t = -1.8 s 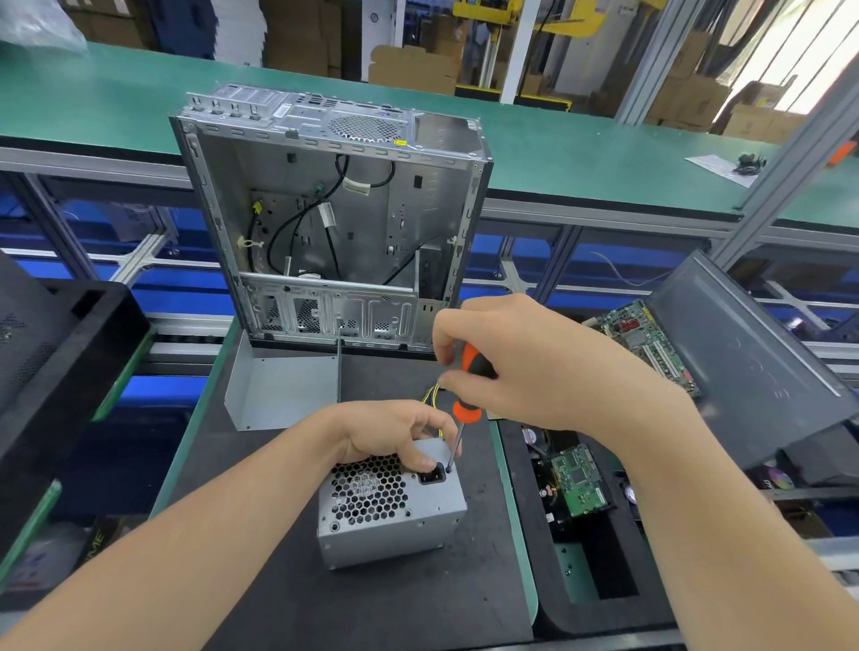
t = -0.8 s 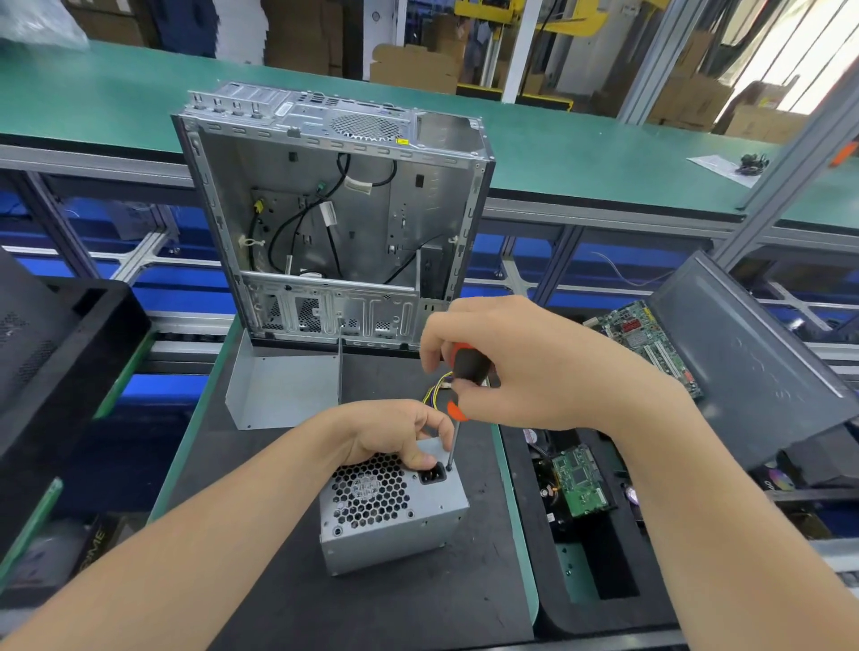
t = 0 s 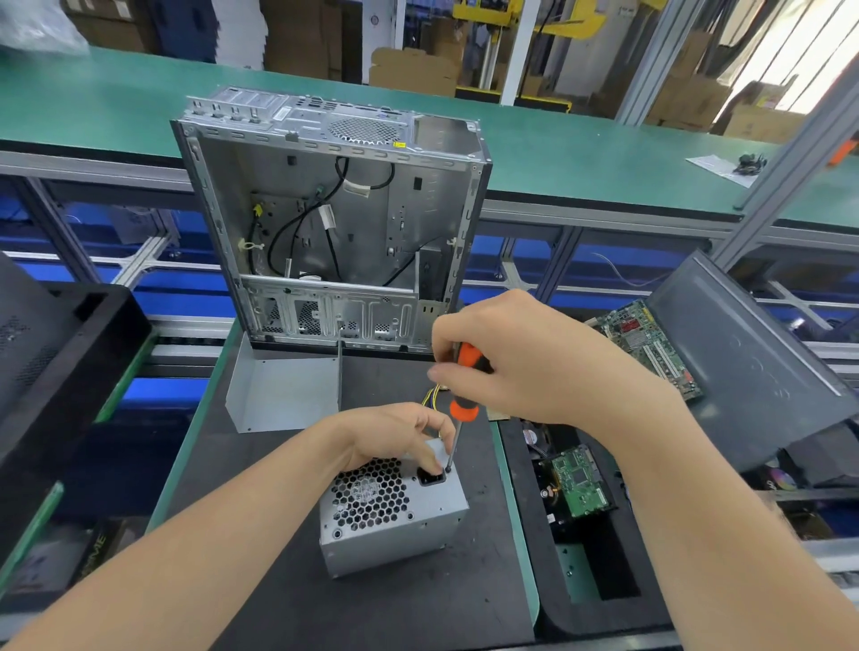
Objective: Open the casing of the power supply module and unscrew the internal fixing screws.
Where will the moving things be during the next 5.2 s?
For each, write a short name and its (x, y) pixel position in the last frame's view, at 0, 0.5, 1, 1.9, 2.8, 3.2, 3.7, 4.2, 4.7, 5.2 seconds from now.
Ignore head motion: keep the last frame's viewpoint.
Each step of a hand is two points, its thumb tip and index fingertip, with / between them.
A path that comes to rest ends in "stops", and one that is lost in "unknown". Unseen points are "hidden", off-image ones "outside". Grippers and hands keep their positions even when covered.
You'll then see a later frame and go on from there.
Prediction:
grey power supply unit with yellow wires: (393, 510) (393, 511) (393, 510) (391, 505) (405, 533) (409, 527) (419, 521) (421, 537) stops
orange and black screwdriver: (464, 401) (468, 403) (482, 394) (504, 384) (536, 405) (525, 401) (522, 412) (511, 435) (508, 457) (506, 446)
left hand: (441, 471)/(446, 457) (448, 470)/(451, 466) (453, 468)/(455, 463) (443, 448)/(448, 440) (433, 502)/(443, 485) (431, 505)/(446, 482) (445, 516)/(459, 487) (457, 556)/(461, 522) (454, 598)/(457, 577) (406, 543)/(421, 510)
right hand: (431, 367)/(449, 369) (446, 374)/(448, 372) (476, 392)/(464, 375) (492, 380)/(484, 363) (514, 398)/(507, 386) (504, 394)/(500, 382) (501, 400)/(497, 388) (494, 424)/(484, 411) (492, 445)/(481, 432) (489, 438)/(480, 426)

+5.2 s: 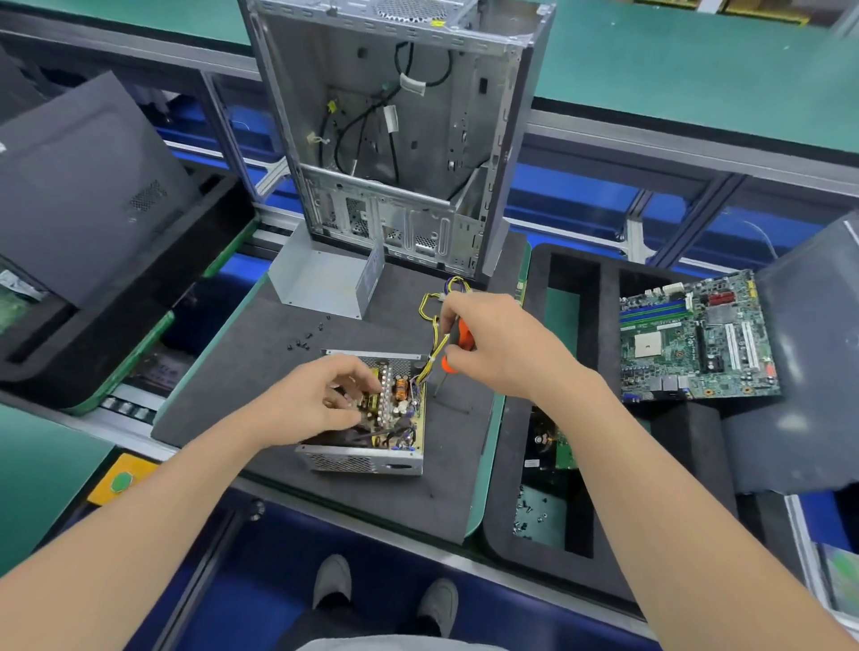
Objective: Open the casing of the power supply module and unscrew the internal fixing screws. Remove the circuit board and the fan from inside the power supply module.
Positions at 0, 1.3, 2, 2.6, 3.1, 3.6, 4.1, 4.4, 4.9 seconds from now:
orange and black screwdriver: (454, 353) (460, 317) (443, 386) (428, 381) stops
black power supply cooling fan: (346, 436) (343, 429) (355, 424) (363, 416) stops
left hand: (360, 417)/(377, 394) (368, 419)/(351, 416) (389, 388)/(359, 388) (397, 376)/(363, 379) (399, 401)/(369, 374) (395, 400)/(369, 377) stops
right hand: (453, 348)/(447, 334) (449, 320)/(458, 307) (444, 402)/(461, 389) (428, 433)/(422, 427) (407, 435)/(426, 431) (415, 435)/(427, 435) (418, 436)/(429, 438) (418, 439)/(430, 448) (425, 428)/(430, 426)

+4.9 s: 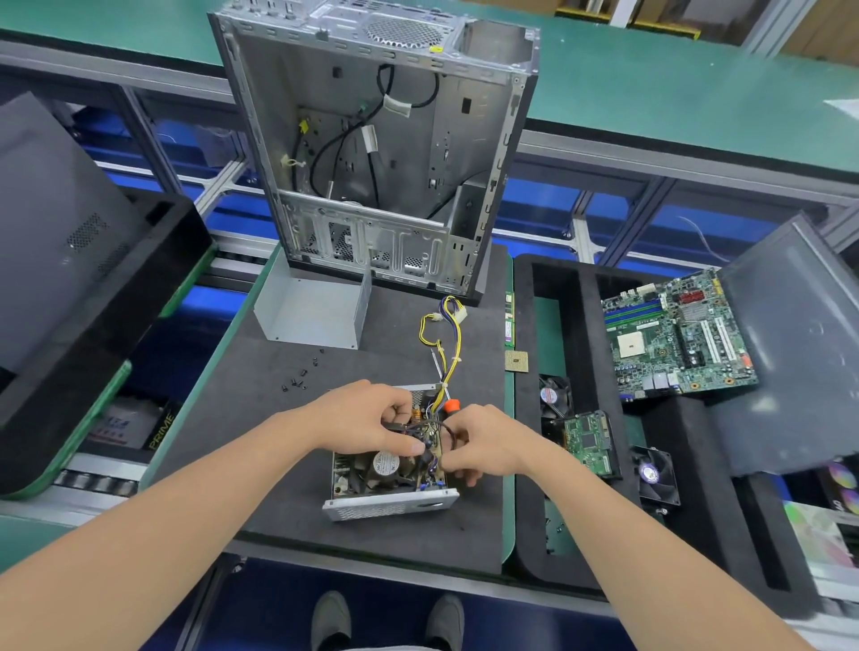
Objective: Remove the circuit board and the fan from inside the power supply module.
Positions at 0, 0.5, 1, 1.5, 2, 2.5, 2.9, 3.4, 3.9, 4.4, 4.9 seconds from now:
orange and black screwdriver: (452, 407) (452, 407) (452, 407) (452, 407) (452, 407) (452, 407) (452, 407) (452, 407) (460, 423) (460, 429) (481, 407)
black power supply cooling fan: (385, 462) (372, 379) (292, 285) (317, 308) (309, 318) stops
left hand: (423, 445)/(391, 424) (401, 340)/(377, 352) (313, 249)/(305, 268) (338, 277)/(328, 281) (332, 281)/(331, 280) (355, 286)/(359, 285) (410, 327)/(416, 334) (460, 383)/(437, 386) (465, 393)/(473, 392) (463, 402)/(446, 395) (436, 389)/(429, 381)
right hand: (451, 462)/(456, 459) (428, 390)/(437, 395) (366, 292)/(370, 281) (363, 290)/(360, 284) (352, 280)/(355, 283) (405, 300)/(400, 300) (457, 340)/(455, 339) (448, 430)/(471, 411) (455, 424)/(462, 414) (455, 422)/(464, 412) (476, 424)/(481, 422)

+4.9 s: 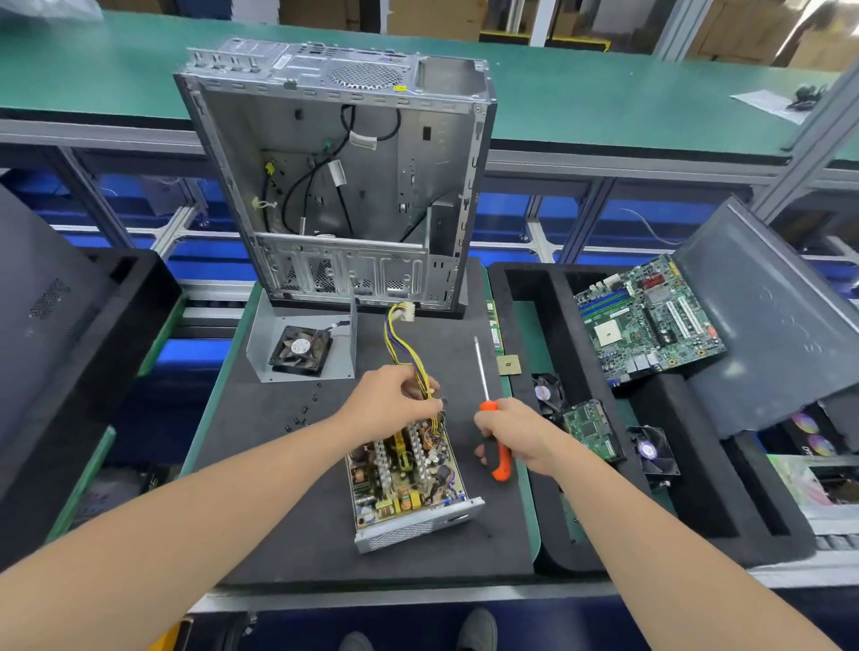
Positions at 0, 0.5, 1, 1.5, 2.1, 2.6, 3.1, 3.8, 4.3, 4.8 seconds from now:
grey power supply unit with yellow wires: (408, 477) (406, 477) (419, 457) (445, 433) (436, 419) (423, 407) (421, 409) (412, 362) (386, 400) (411, 414)
orange and black screwdriver: (490, 413) (493, 461) (515, 406) (496, 368) (488, 363) (477, 356) (478, 357) (491, 352) (462, 385) (480, 368)
left hand: (443, 403)/(434, 397) (443, 400)/(391, 411) (422, 374)/(387, 389) (409, 355)/(397, 373) (403, 340)/(390, 358) (383, 331)/(385, 347) (394, 352)/(382, 338) (390, 312)/(375, 343) (410, 309)/(389, 319) (397, 327)/(377, 346)
right hand: (484, 431)/(489, 429) (452, 484)/(481, 484) (494, 433)/(505, 425) (486, 396)/(496, 391) (484, 386)/(490, 385) (474, 375)/(478, 378) (464, 379)/(473, 381) (465, 376)/(474, 373) (430, 409)/(443, 399) (465, 404)/(477, 391)

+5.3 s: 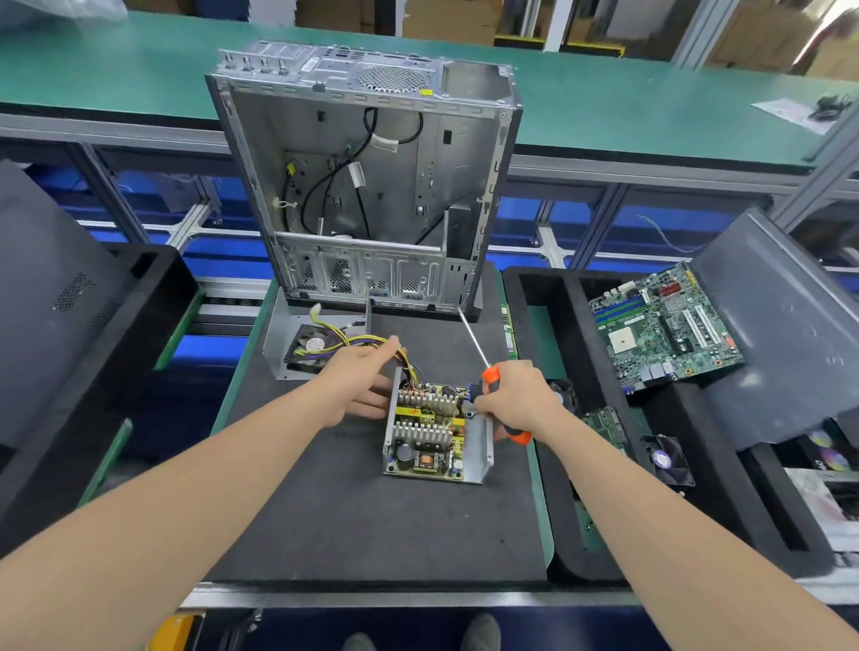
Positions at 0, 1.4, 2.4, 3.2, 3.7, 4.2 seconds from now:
orange and black screwdriver: (493, 377) (509, 368) (489, 427) stops
left hand: (400, 338)/(394, 357) (446, 479)/(368, 430) (459, 481)/(379, 438) (443, 479)/(380, 438) (449, 476)/(380, 438) (452, 480)/(381, 438)
right hand: (481, 409)/(499, 405) (504, 359)/(534, 339) (466, 422)/(486, 396) (468, 424)/(487, 395) (469, 424)/(487, 395) (464, 430)/(481, 402)

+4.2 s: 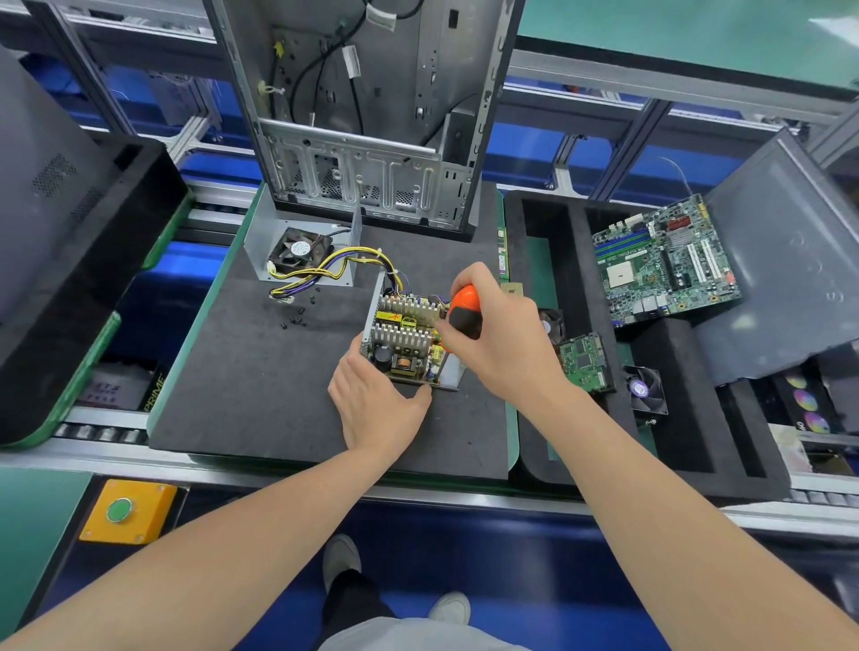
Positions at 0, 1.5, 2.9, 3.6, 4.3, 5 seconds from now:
orange and black screwdriver: (459, 325) (447, 336) (454, 289) (460, 297) (448, 307) (436, 317)
left hand: (427, 385)/(359, 338) (430, 382)/(426, 369) stops
right hand: (437, 325)/(456, 298) (442, 321)/(442, 322) (422, 257)/(458, 300) (453, 246)/(445, 308) (450, 256)/(440, 290) (399, 264)/(427, 303)

